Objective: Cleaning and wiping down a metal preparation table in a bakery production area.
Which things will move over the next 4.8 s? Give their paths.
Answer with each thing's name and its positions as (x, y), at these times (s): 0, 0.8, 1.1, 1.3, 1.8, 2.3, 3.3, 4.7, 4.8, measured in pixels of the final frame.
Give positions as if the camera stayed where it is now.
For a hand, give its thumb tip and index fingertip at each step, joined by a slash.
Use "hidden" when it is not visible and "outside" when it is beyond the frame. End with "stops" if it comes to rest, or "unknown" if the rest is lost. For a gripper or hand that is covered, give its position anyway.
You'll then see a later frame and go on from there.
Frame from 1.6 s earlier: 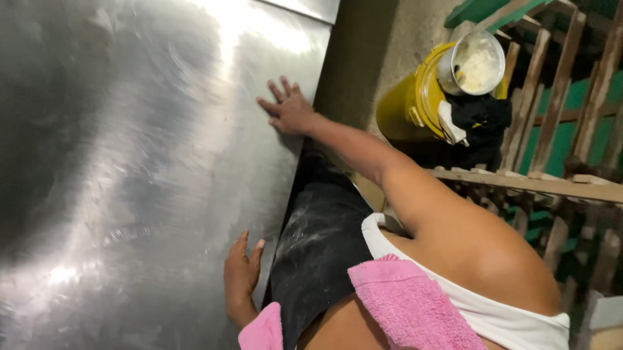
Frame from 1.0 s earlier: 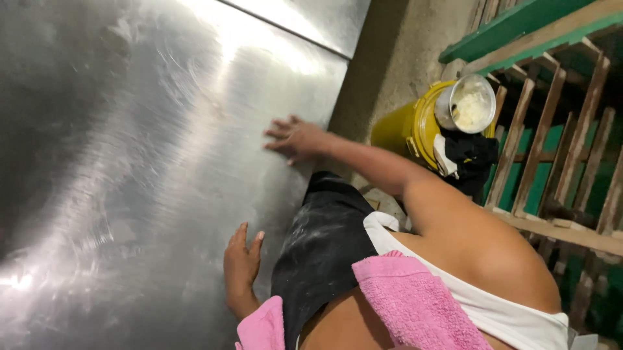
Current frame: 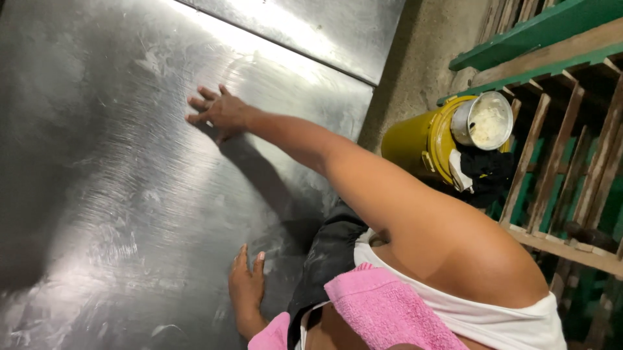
left hand: (263, 253)/(244, 245) (287, 274)/(268, 263) (288, 277)/(268, 264) (285, 275)/(264, 265) (299, 283)/(275, 278) (309, 319)/(286, 317) outside outside outside
right hand: (220, 147)/(185, 118) (257, 195)/(229, 189) (271, 187)/(247, 177) (279, 167)/(257, 155) (288, 107)/(269, 88) (247, 147)/(224, 125) (263, 284)/(239, 283) outside outside

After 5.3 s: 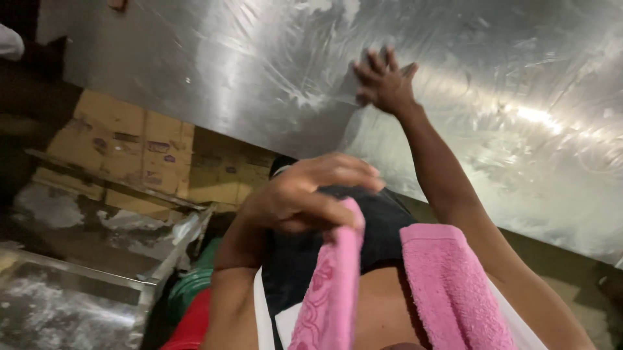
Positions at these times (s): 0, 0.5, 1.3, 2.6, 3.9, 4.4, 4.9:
left hand: (342, 235)/(356, 215) (322, 136)/(322, 108) (359, 131)/(360, 105) (383, 137)/(363, 127) (485, 192)/(474, 165) (519, 211)/(504, 185) (531, 219)/(515, 196)
right hand: (356, 99)/(353, 67) (342, 123)/(341, 91) (429, 155)/(439, 131) (480, 148)/(501, 131) (528, 204)/(542, 186) (619, 200)/outside (530, 189)/(534, 162)

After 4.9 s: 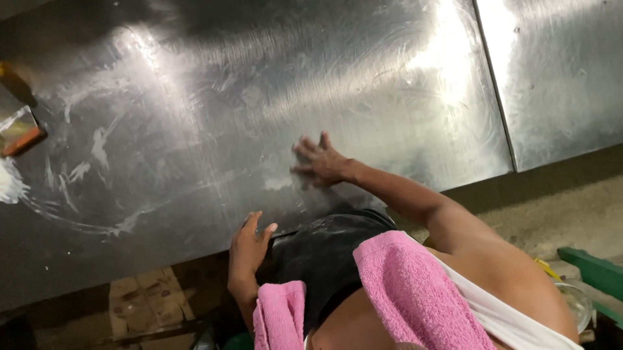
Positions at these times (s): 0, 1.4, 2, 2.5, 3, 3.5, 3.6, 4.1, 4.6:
left hand: (273, 225)/(257, 212) (238, 232)/(225, 221) (237, 247)/(228, 236) (238, 250)/(228, 237) (280, 233)/(268, 217) (335, 217)/(317, 204) (337, 219)/(316, 208) (336, 231)/(315, 226) (347, 225)/(326, 218)
right hand: (312, 180)/(297, 157) (341, 171)/(339, 146) (310, 203)/(311, 177) (312, 206)/(314, 180) (367, 182)/(366, 160) (440, 137)/(447, 111) (433, 121)/(438, 93) (413, 53)/(417, 12) (424, 79)/(425, 48)

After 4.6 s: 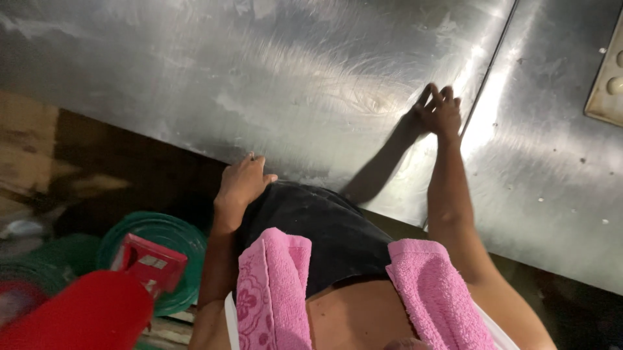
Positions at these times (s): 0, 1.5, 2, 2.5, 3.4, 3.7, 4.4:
left hand: (273, 178)/(258, 161) (96, 145)/(80, 134) (77, 120)/(32, 98) (80, 114)/(35, 91) outside outside outside
right hand: (415, 109)/(432, 85) (190, 108)/(183, 81) (257, 56)/(275, 28) (167, 72)/(158, 35) outside outside outside

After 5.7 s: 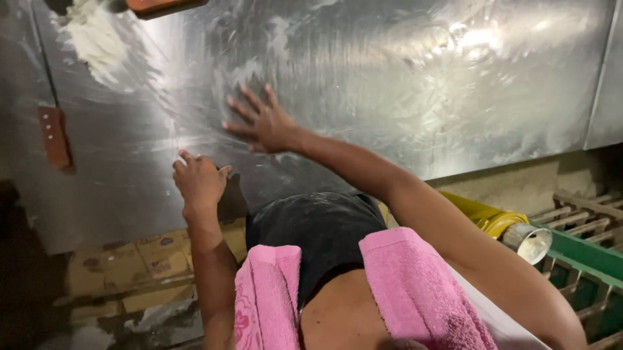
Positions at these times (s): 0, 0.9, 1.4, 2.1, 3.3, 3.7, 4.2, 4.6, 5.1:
left hand: (229, 168)/(201, 161) (239, 170)/(204, 153) (243, 168)/(201, 144) (288, 162)/(260, 148) (415, 176)/(393, 152) (431, 174)/(422, 147) (453, 171)/(437, 147) (510, 168)/(494, 145) (520, 134)/(508, 108)
right hand: (247, 152)/(222, 123) (363, 126)/(376, 90) (350, 139)/(356, 109) (393, 176)/(403, 141) (444, 111)/(454, 84) (451, 163)/(456, 140) (515, 128)/(536, 104) (520, 128)/(531, 105) (582, 124)/(579, 93)

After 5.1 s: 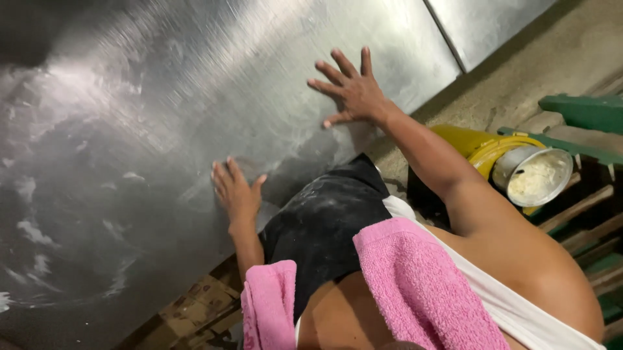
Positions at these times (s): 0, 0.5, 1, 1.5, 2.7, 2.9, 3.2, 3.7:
left hand: (266, 177)/(233, 160) (253, 53)/(222, 23) (283, 113)/(256, 88) (303, 169)/(287, 142) (315, 132)/(294, 118) (318, 129)/(296, 115) (317, 129)/(295, 115) (321, 157)/(301, 145)
right hand: (323, 127)/(308, 81) outside (326, 60)/(338, 19) (318, 170)/(318, 142) unknown

